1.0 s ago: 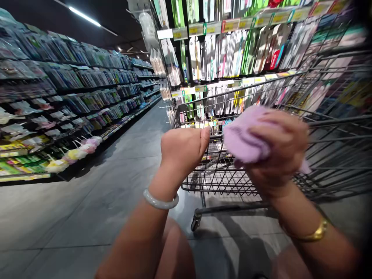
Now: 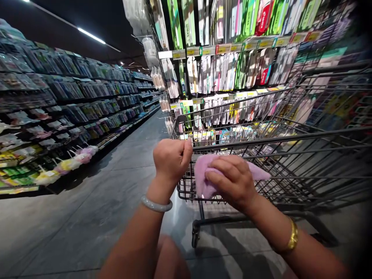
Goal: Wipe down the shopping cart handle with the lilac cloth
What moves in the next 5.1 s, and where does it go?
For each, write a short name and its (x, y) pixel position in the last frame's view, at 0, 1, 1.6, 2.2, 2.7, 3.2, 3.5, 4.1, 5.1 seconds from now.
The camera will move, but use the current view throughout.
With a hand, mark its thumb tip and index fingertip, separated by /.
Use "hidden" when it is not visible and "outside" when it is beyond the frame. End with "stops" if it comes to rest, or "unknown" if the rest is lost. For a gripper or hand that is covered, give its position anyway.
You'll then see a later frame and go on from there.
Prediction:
lilac cloth: (212, 174) (215, 187) (255, 154) (257, 162) (283, 156) (286, 153) (258, 162) (318, 147) (326, 146)
dark wire shopping cart: (256, 155) (290, 156) (262, 157) (265, 153) (262, 153) (264, 151) (263, 152) (265, 149) (272, 154)
left hand: (190, 142)/(184, 159) (231, 131)/(217, 147) (233, 140)/(214, 150) (235, 144)/(212, 152) (230, 143)/(208, 152) (229, 144)/(206, 152) (227, 143)/(206, 152) (228, 144)/(204, 155) (242, 141)/(219, 154)
right hand: (209, 181)/(203, 180) (212, 183)/(207, 181) (248, 162)/(252, 153) (254, 165)/(255, 157) (272, 154)/(283, 149) (271, 153)/(285, 145) (258, 164)/(258, 159) (307, 142)/(322, 138) (318, 143)/(336, 139)

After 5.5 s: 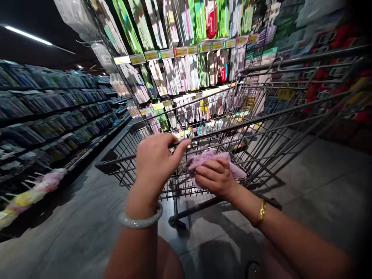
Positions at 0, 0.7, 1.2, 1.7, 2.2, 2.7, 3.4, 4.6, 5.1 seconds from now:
lilac cloth: (209, 163) (191, 190) (190, 193) (193, 185) (206, 164) (213, 166) (278, 135) (291, 131) (256, 168)
dark wire shopping cart: (212, 147) (205, 151) (202, 148) (203, 152) (200, 149) (201, 147) (207, 149) (209, 150) (205, 150)
left hand: (192, 144)/(179, 150) (197, 148)/(187, 140) (185, 141)/(174, 149) (187, 144)/(170, 156) (208, 149)/(203, 137) (206, 145)/(198, 138) (205, 145)/(197, 138) (204, 143)/(196, 138) (206, 147)/(197, 137)
right hand: (197, 178)/(196, 180) (188, 200)/(191, 203) (191, 204)/(193, 206) (194, 197)/(195, 199) (202, 182)/(202, 182) (215, 174)/(215, 172) (286, 128)/(282, 133) (281, 134)/(291, 117) (256, 173)/(250, 168)

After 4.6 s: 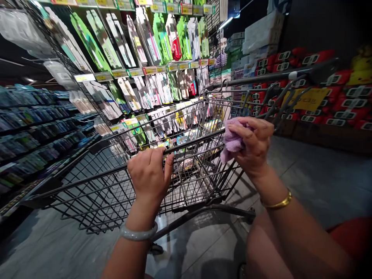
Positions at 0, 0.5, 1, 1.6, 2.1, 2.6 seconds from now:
lilac cloth: (234, 138) (220, 171) (213, 187) (186, 192) (169, 199) (172, 196)
dark wire shopping cart: (177, 161) (174, 162) (178, 159) (172, 165) (168, 164) (164, 164)
left hand: (172, 156)/(165, 152) (174, 159)/(165, 150) (181, 191)/(183, 173) (167, 196)/(157, 180) (157, 192)/(142, 179) (159, 192)/(148, 180)
right hand: (230, 140)/(231, 128) (221, 175)/(215, 171) (214, 194)/(207, 190) (188, 207)/(183, 206) (172, 211)/(166, 210) (173, 206)/(166, 206)

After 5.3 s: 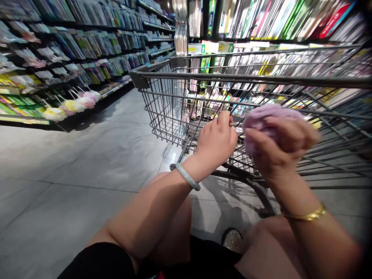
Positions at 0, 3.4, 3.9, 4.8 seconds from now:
lilac cloth: (267, 124) (341, 132) (322, 140) (320, 145)
dark wire shopping cart: (250, 112) (264, 113) (265, 112) (267, 109)
left hand: (231, 129)/(233, 123) (235, 132)/(235, 122) (233, 131)/(233, 122) (226, 125)/(224, 118)
right hand: (253, 141)/(254, 134) (297, 145)/(301, 145) (300, 150)/(311, 154) (304, 156)/(314, 150)

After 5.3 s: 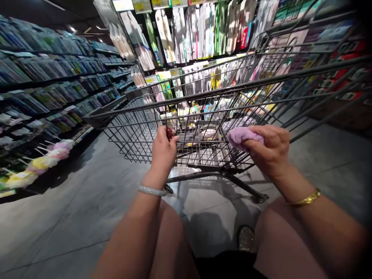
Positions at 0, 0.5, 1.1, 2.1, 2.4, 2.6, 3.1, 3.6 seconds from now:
lilac cloth: (243, 137) (241, 139) (205, 155) (247, 133) (235, 140) (262, 129) (271, 125) (243, 135)
dark wire shopping cart: (201, 116) (200, 119) (192, 119) (201, 117) (200, 120) (199, 118) (196, 119) (194, 120)
left hand: (177, 137)/(171, 135) (175, 140)/(168, 138) (165, 143)/(156, 132) (205, 152)/(203, 137) (201, 149)/(200, 136) (198, 148)/(197, 136) (186, 142)/(185, 141) (220, 156)/(226, 140)
right hand: (243, 143)/(243, 144) (242, 143)/(242, 145) (212, 161)/(210, 162) (242, 141)/(243, 142) (239, 146)/(241, 146) (258, 136)/(263, 138) (257, 137)/(262, 137) (247, 143)/(247, 143)

